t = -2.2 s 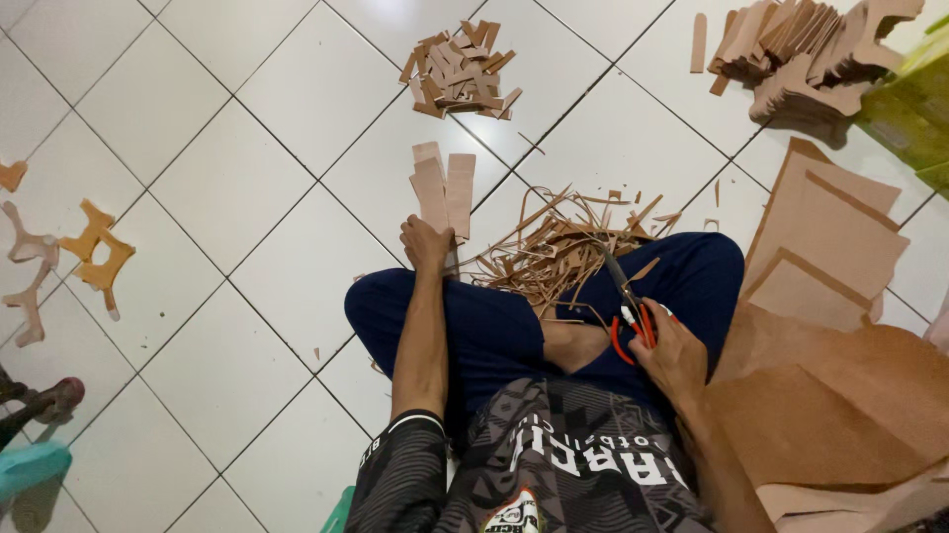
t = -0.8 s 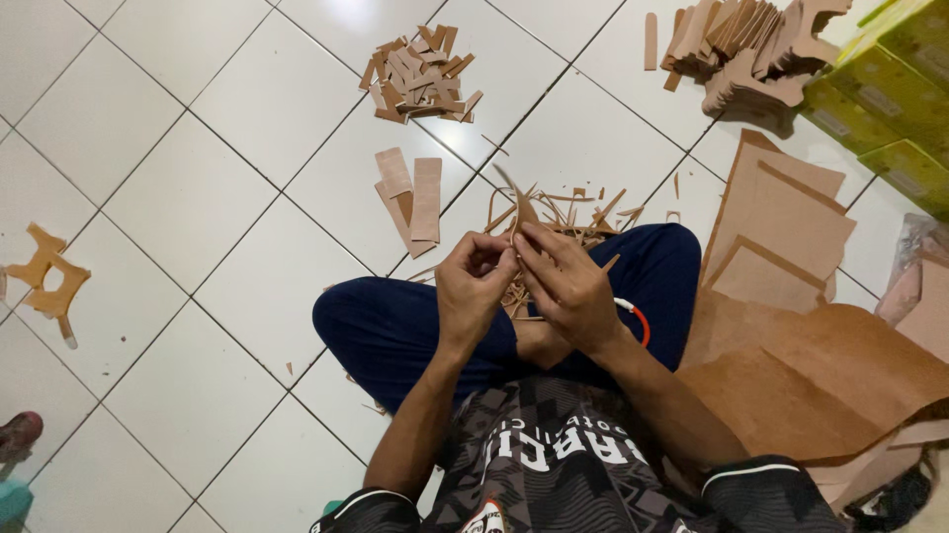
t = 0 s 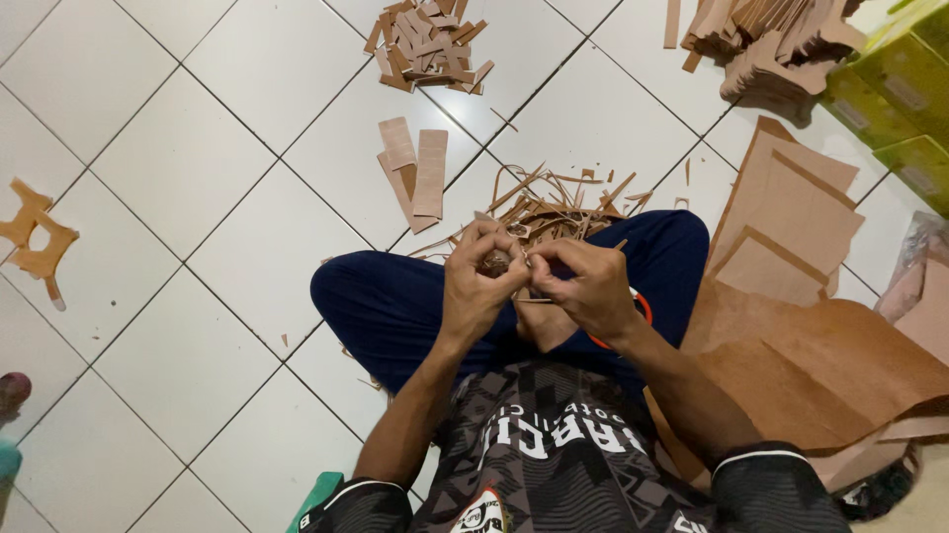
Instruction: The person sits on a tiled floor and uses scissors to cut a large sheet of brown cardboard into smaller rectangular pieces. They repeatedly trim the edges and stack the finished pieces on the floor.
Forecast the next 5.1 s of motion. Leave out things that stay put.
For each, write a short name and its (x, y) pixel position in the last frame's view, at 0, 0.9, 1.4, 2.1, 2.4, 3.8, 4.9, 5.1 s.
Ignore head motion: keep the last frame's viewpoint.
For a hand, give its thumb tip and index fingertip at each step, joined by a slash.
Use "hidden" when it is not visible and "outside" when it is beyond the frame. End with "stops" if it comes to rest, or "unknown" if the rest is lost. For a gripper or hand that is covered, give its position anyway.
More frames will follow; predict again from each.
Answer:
pale beige rectangular strip: (525, 264) (450, 205) (462, 137) (568, 83) stops
pale beige rectangular strip: (430, 172) (430, 172) (430, 165) (430, 159) (449, 185) (465, 140) (517, 94) (517, 94)
pale beige rectangular strip: (403, 195) (403, 195) (403, 195) (403, 195) (403, 195) (403, 195) (546, 237) (536, 223)
brown cardboard strip: hidden (615, 184) (731, 227) (739, 226) stops
brown cardboard strip: hidden hidden hidden hidden (462, 182) (699, 228) stops
brown cardboard strip: hidden hidden hidden hidden hidden (549, 259) (566, 238) (606, 217)
left hand: (527, 263)/(516, 266) (430, 196)/(449, 221) (452, 131)/(463, 122) (441, 200)/(426, 191) (459, 204)/(458, 202) (439, 139)/(449, 127) (538, 259)/(534, 247) (513, 234)/(515, 234)
right hand: (534, 262)/(534, 251) (665, 185)/(650, 203) (738, 228)/(730, 244) (614, 265)/(617, 267) (547, 252)/(548, 240) (739, 231)/(730, 229) (550, 243)/(555, 251) (634, 218)/(624, 228)

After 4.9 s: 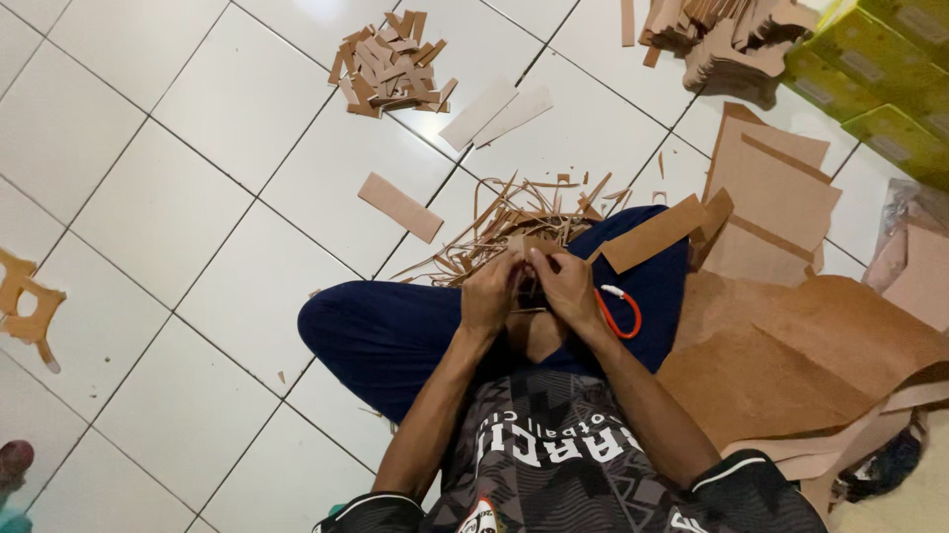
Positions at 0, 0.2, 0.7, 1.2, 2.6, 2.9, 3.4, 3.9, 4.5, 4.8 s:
red-handled scissors: (615, 306) (615, 306) (615, 306) (569, 295) (592, 314) (592, 314) (592, 314) (571, 309) (554, 328) (533, 322)
pale beige rectangular strip: (522, 249) (511, 236) (499, 121) (511, 128) stops
pale beige rectangular strip: (400, 207) (400, 207) (400, 207) (394, 201) (499, 249) (394, 231) (564, 243) (506, 260) (441, 249) (443, 253)
brown cardboard strip: (543, 247) (580, 222) (668, 190) stops
brown cardboard strip: hidden hidden hidden hidden (576, 208) (694, 209) (684, 216) stops
left hand: (520, 269)/(515, 258) (492, 248)/(494, 248) (476, 139)/(466, 125) (433, 231)/(427, 224) (464, 261)/(478, 265) (370, 251)/(388, 241) (543, 289)/(549, 279) (499, 255)/(492, 240) (462, 246)/(434, 211) (459, 255)/(446, 228)
right hand: (532, 252)/(538, 258) (611, 217)/(603, 227) (715, 245)/(714, 236) (590, 327)/(600, 295) (612, 197)/(608, 201) (755, 222)/(752, 221) (588, 258)/(562, 240) (571, 289)/(563, 281) (546, 325)/(556, 316) (566, 310)/(519, 297)

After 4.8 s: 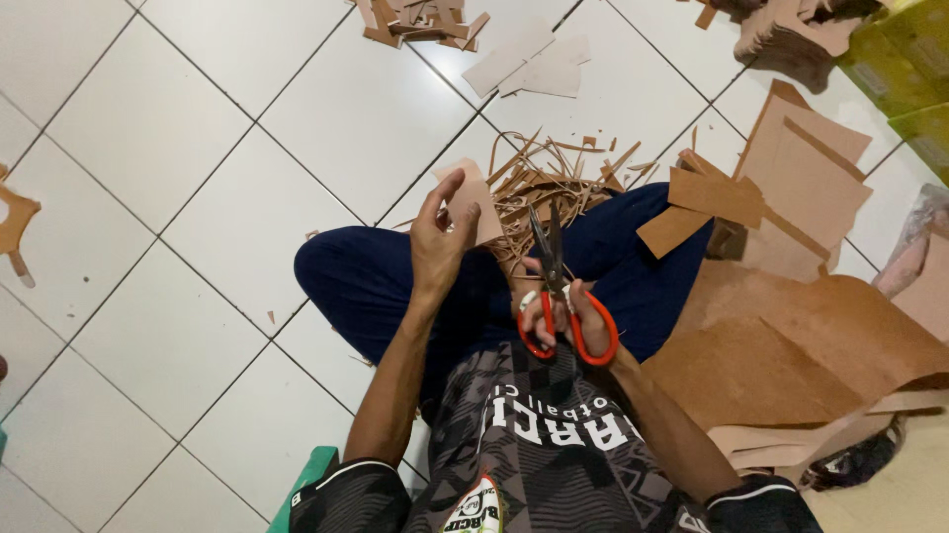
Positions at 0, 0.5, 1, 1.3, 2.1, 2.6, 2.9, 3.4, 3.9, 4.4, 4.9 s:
red-handled scissors: (558, 289) (567, 280) (545, 292) (549, 289) (553, 285) (552, 282) (553, 284) (551, 281) (561, 249) (554, 247) (524, 253)
pale beige rectangular strip: (472, 201) (475, 202) (488, 202) (489, 203) (499, 199) (501, 203) (501, 210) (513, 216) (495, 217) (439, 184) (447, 176)
left hand: (473, 208)/(462, 178) (488, 217)/(474, 185) (501, 223)/(480, 178) (504, 224)/(483, 180) (514, 226)/(493, 178) (515, 228)/(502, 181) (512, 227)/(494, 178) (524, 234)/(515, 195) (494, 215)/(473, 174) (433, 183)/(417, 156) (447, 178)/(449, 155)
right hand: (579, 280)/(530, 260) (546, 282)/(559, 276) (527, 289)/(524, 289) (531, 285)/(538, 305) (534, 272)/(537, 298) (534, 270)/(531, 278) (539, 278)/(537, 295) (546, 264)/(534, 276) (561, 241)/(554, 261) (566, 225)/(559, 247) (527, 228)/(539, 237)

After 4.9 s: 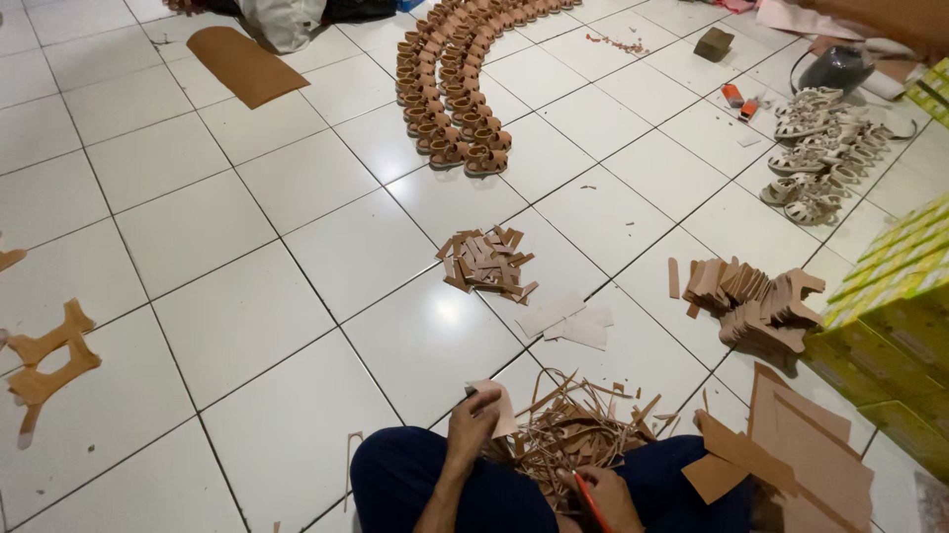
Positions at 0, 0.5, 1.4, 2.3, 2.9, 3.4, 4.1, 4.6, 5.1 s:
red-handled scissors: (584, 493) (554, 446) (556, 443) (553, 444) (554, 443) (555, 441) (561, 449) stops
pale beige rectangular strip: (494, 407) (526, 410) (532, 421) (523, 421) (522, 421) (526, 421) (532, 424) (515, 416) (517, 414)
left hand: (495, 409)/(497, 389) (533, 433)/(534, 418) (533, 432)/(540, 423) (529, 432)/(537, 424) (529, 432)/(539, 424) (536, 429)/(543, 422) (540, 431)/(546, 428) (519, 425)/(512, 400) (522, 428)/(515, 401)
right hand: (562, 470)/(570, 483) (539, 450)/(534, 440) (541, 447)/(535, 430) (541, 449)/(533, 432) (541, 449)/(533, 431) (548, 444)/(537, 429) (563, 438)/(542, 437) (556, 447)/(539, 436) (553, 454)/(543, 444)

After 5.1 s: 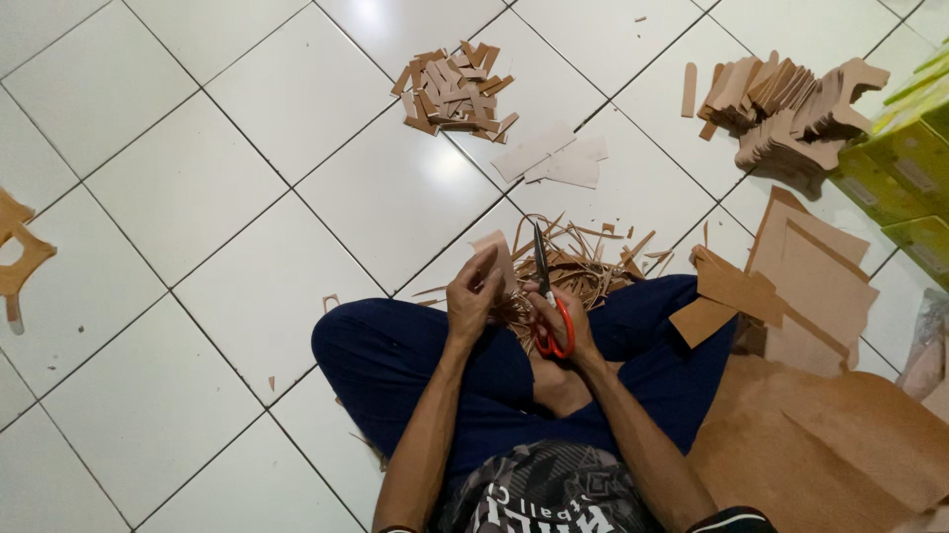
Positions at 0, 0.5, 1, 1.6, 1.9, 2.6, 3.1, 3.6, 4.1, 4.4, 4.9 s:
red-handled scissors: (547, 296) (545, 310) (529, 332) (510, 325) (512, 323) (500, 301) (540, 307) (558, 322) (549, 343) (548, 350) (555, 357)
pale beige rectangular strip: (495, 261) (496, 251) (512, 264) (507, 286) (506, 282) (491, 256) (507, 290) (509, 287) (505, 304) (510, 316) (516, 327)
left hand: (500, 274)/(492, 248) (515, 287)/(504, 258) (521, 309)/(519, 289) (495, 296)/(502, 281) (496, 295)/(504, 282) (484, 271)/(493, 262) (502, 288)/(495, 258) (498, 277)/(490, 247) (506, 299)/(498, 268) (515, 308)/(507, 276) (520, 315)/(512, 281)
right hand: (534, 297)/(525, 287) (521, 319)/(534, 286) (523, 343)/(542, 295) (510, 350)/(528, 296) (511, 348)/(530, 296) (502, 321)/(514, 281) (524, 314)/(529, 292) (540, 337)/(541, 316) (539, 349)/(530, 349) (540, 359)/(528, 347) (545, 363)/(533, 350)

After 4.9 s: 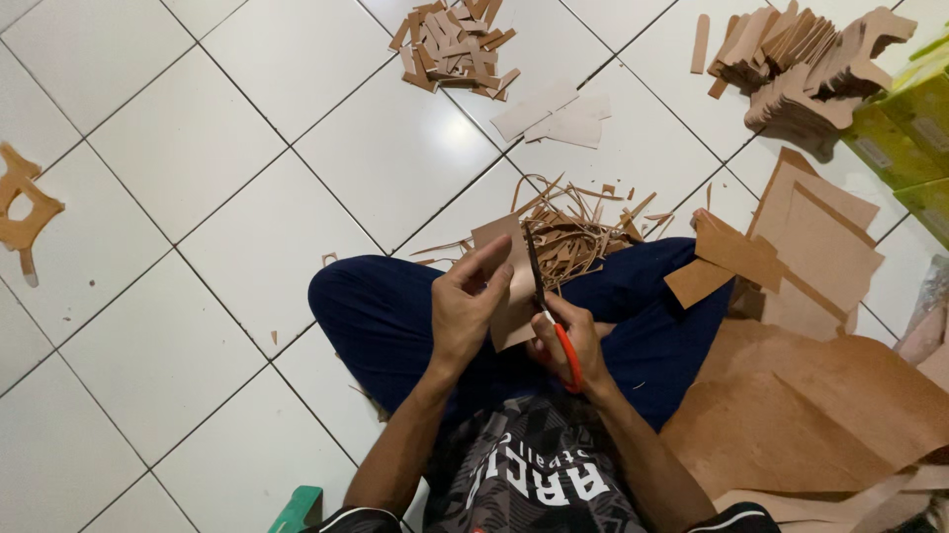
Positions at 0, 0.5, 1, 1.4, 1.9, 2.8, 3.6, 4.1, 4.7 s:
red-handled scissors: (547, 314) (552, 315) (557, 289) (543, 314) (545, 304) (530, 259) (514, 240) (545, 308) (541, 310)
pale beige rectangular strip: (507, 281) (514, 282) (485, 254) (491, 249) (485, 246) (479, 221) (455, 218) (497, 229) (489, 232)
left hand: (511, 269)/(505, 236) (518, 275)/(515, 243) (492, 261)/(482, 226) (489, 250)/(474, 215) (483, 243)/(469, 214) (473, 219)/(464, 195) (464, 224)/(450, 194) (503, 244)/(482, 199) (501, 245)/(478, 200)
right hand: (535, 317)/(525, 307) (538, 317)/(530, 322) (544, 289)/(561, 273) (537, 308)/(549, 274) (533, 313)/(540, 293) unknown

